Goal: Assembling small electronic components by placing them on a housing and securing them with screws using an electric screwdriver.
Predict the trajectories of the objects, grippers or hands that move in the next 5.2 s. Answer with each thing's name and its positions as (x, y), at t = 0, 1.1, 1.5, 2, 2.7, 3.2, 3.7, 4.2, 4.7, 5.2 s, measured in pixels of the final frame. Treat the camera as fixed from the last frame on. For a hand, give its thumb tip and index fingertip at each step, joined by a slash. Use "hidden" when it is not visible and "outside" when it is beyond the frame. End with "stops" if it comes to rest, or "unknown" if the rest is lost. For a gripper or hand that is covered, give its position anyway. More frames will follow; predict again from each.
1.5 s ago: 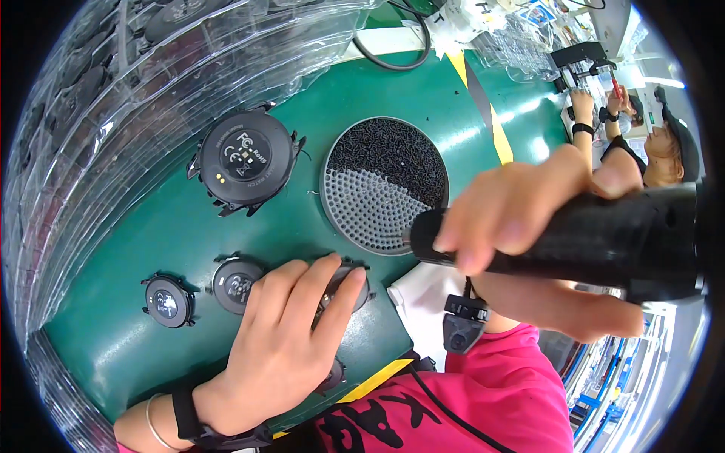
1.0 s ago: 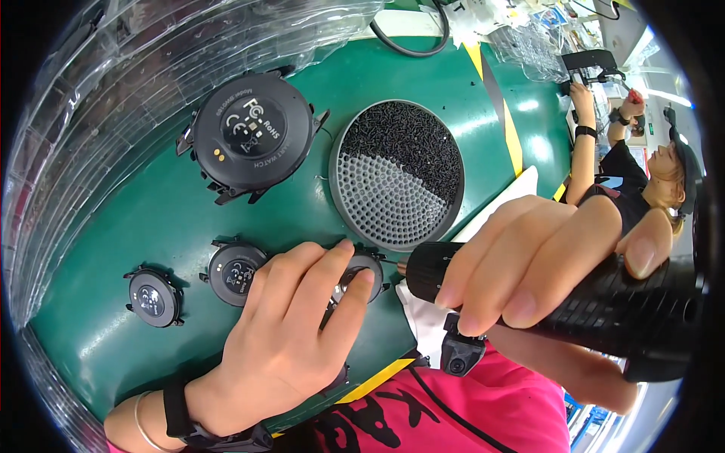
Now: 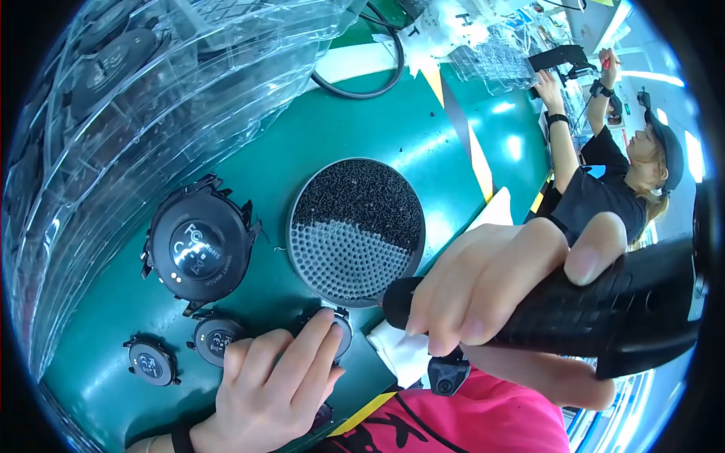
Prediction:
black electric screwdriver: (544, 308) (538, 309) (504, 345) (546, 266) (531, 282) (529, 306) (512, 321) (516, 324) (516, 335) (498, 326)
round black smartwatch case: (325, 333) (337, 311) stops
left hand: (329, 374)/(332, 332) (327, 352)/(340, 321) (326, 351)/(343, 315) (329, 350)/(340, 308) (326, 340)/(342, 309) (321, 345)/(347, 311) (319, 345)/(346, 312) (337, 345)/(336, 326) (341, 352)/(335, 339) (336, 343)/(333, 321)
right hand: (597, 424)/(607, 237) (609, 407)/(627, 246) (527, 442)/(566, 312) (618, 357)/(596, 205) (583, 392)/(578, 223) (600, 405)/(607, 247) (580, 346)/(577, 286) (606, 403)/(595, 271) (621, 396)/(620, 289) (585, 380)/(572, 267)

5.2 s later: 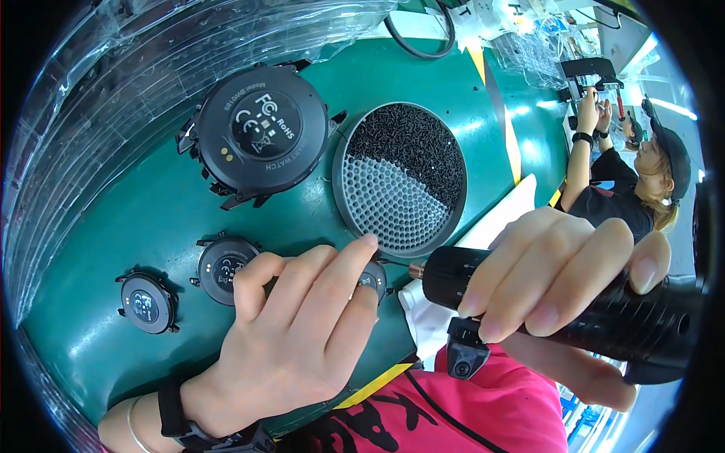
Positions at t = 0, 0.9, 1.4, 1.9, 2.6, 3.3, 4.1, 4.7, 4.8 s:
black electric screwdriver: (561, 304) (560, 308) (543, 335) (522, 347) (590, 265) (581, 274) (567, 344) (592, 239) (595, 238)
round black smartwatch case: (359, 281) (361, 282) (361, 284) (359, 284) (344, 289) (345, 282) (347, 282) (287, 212) (289, 214)
left hand: (353, 320)/(357, 294) (353, 321)/(362, 296) (350, 315)/(353, 297) (348, 320)/(355, 298) (344, 330)/(367, 289) (350, 315)/(351, 280) (344, 312)/(356, 278) (274, 290)/(301, 221) (258, 296)/(284, 222)
right hand: (633, 361)/(635, 246) (629, 342)/(635, 291) (607, 393)/(622, 334) outside/(613, 327) (624, 383)/(630, 211) (608, 401)/(628, 225) (565, 404)/(607, 324) (648, 345)/(640, 178) (645, 348)/(639, 169)

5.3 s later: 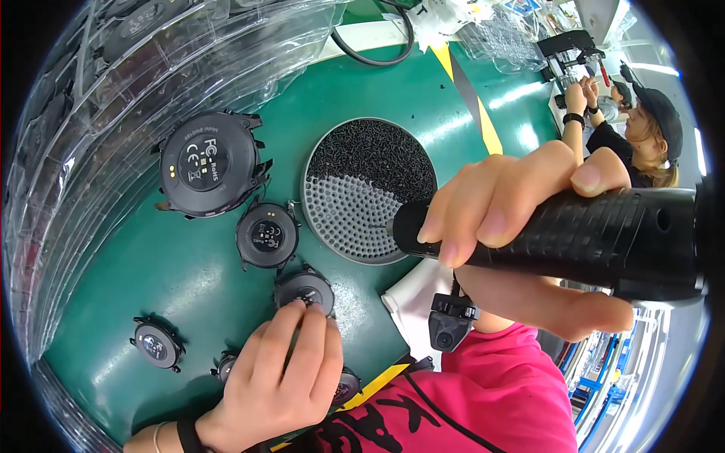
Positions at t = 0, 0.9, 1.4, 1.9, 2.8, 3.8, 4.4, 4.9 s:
black electric screwdriver: (549, 238) (536, 303) (528, 321) (521, 321) (540, 265) (517, 302) (462, 383) (568, 213)
round black smartwatch case: (304, 297) (350, 293) (348, 299) (349, 294) (346, 280) (330, 295) (322, 299) (310, 273)
left hand: (308, 340)/(317, 321) (339, 344)/(342, 323) (335, 351)/(340, 328) (332, 345)/(337, 324) (335, 328)/(343, 313) (313, 333)/(327, 308) (303, 343)/(309, 317) (294, 328)/(304, 284)
right hand: (631, 381)/(590, 140) (626, 371)/(635, 288) (625, 325)/(625, 289) (615, 346)/(613, 290) (598, 386)/(599, 218) (608, 407)/(651, 169) outside/(621, 343) unknown

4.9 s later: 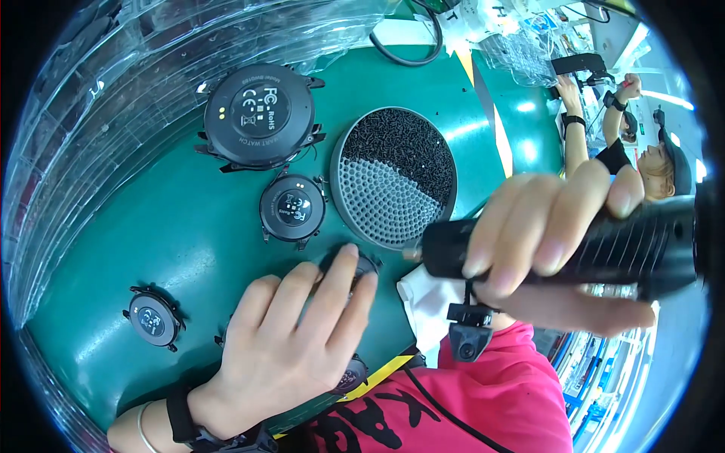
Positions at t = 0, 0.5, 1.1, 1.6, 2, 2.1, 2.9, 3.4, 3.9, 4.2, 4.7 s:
black electric screwdriver: (558, 247) (539, 245) (528, 295) (531, 295) (528, 311) (531, 308) (530, 306) (515, 330) (504, 356) (496, 364) (542, 248)
round black smartwatch case: (349, 272) (371, 284) (370, 285) (370, 283) (371, 288) (372, 288) (373, 286) (372, 285) (377, 284) (371, 281) (371, 295)
left hand: (338, 321)/(352, 283) (360, 309)/(359, 275) (348, 306)/(355, 277) (353, 312)/(357, 275) (372, 321)/(376, 305) (372, 321)/(374, 311) (377, 329)/(383, 315) (369, 314)/(370, 295) (369, 316)/(381, 295) (367, 315)/(381, 291) (366, 321)/(372, 298)
right hand: (630, 356)/(626, 196) (596, 333)/(587, 211) (561, 395)/(569, 282) (574, 386)/(584, 271) (591, 389)/(579, 284) (598, 375)/(585, 274) (606, 352)/(592, 265) (574, 372)/(572, 315) (551, 377)/(543, 356) (517, 430)/(515, 386) (615, 331)/(596, 213)

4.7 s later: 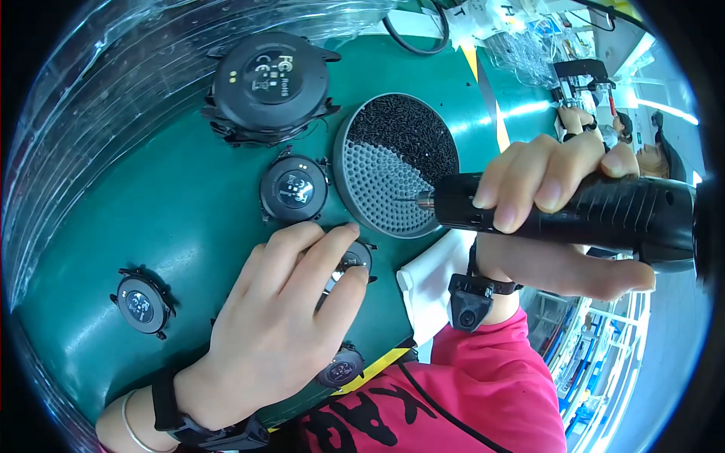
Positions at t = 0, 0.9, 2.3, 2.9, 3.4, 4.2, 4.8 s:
black electric screwdriver: (563, 211) (556, 216) (536, 294) (580, 215) (584, 205) (563, 203) (555, 261)
round black smartwatch case: (346, 266) (344, 263) (348, 262) (337, 252) (291, 205) stops
round black smartwatch case: hidden hidden hidden hidden hidden (315, 265) (350, 270)
left hand: (336, 300)/(346, 270) (330, 301)/(346, 269) (327, 303)/(341, 286) (318, 293)/(344, 263) (286, 294)/(278, 245) (340, 327)/(338, 306) (338, 313)/(355, 288)
right hand: (644, 321)/(627, 155) (634, 336)/(621, 150) (607, 398)/(622, 251) (650, 306)/(635, 149) (633, 310)/(629, 146) (641, 332)/(622, 140) (627, 369)/(640, 198)

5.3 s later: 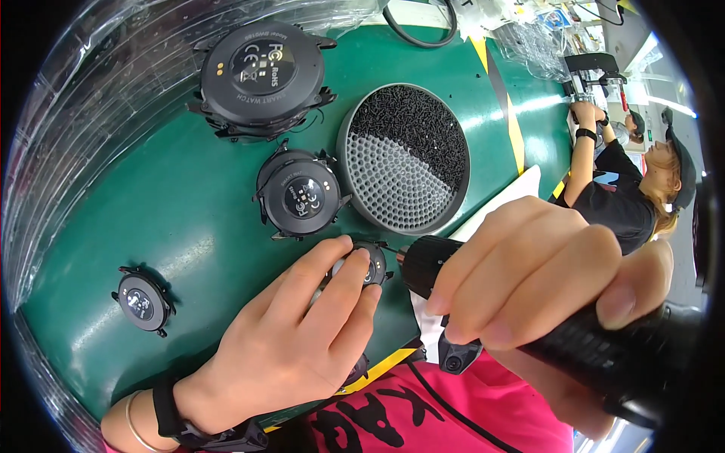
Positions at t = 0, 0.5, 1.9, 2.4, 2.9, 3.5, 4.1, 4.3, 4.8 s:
black electric screwdriver: (544, 317) (578, 241) (547, 306) (575, 244) (578, 200) (549, 287) (552, 294) (549, 314) (556, 312)
left hand: (350, 310)/(351, 291) (338, 314)/(359, 290) (334, 300)/(356, 278) (344, 315)/(357, 277) (332, 312)/(367, 277) (323, 307)/(356, 276) (332, 313)/(355, 282) (340, 316)/(351, 290) (339, 312)/(345, 295)
right hand: (541, 382)/(511, 293) (655, 358)/(657, 181) (644, 355)/(651, 186) (667, 326)/(663, 156) (643, 320)/(645, 144) (605, 422)/(643, 295) (608, 423)/(639, 293) (612, 427)/(641, 320) (628, 403)/(643, 280)

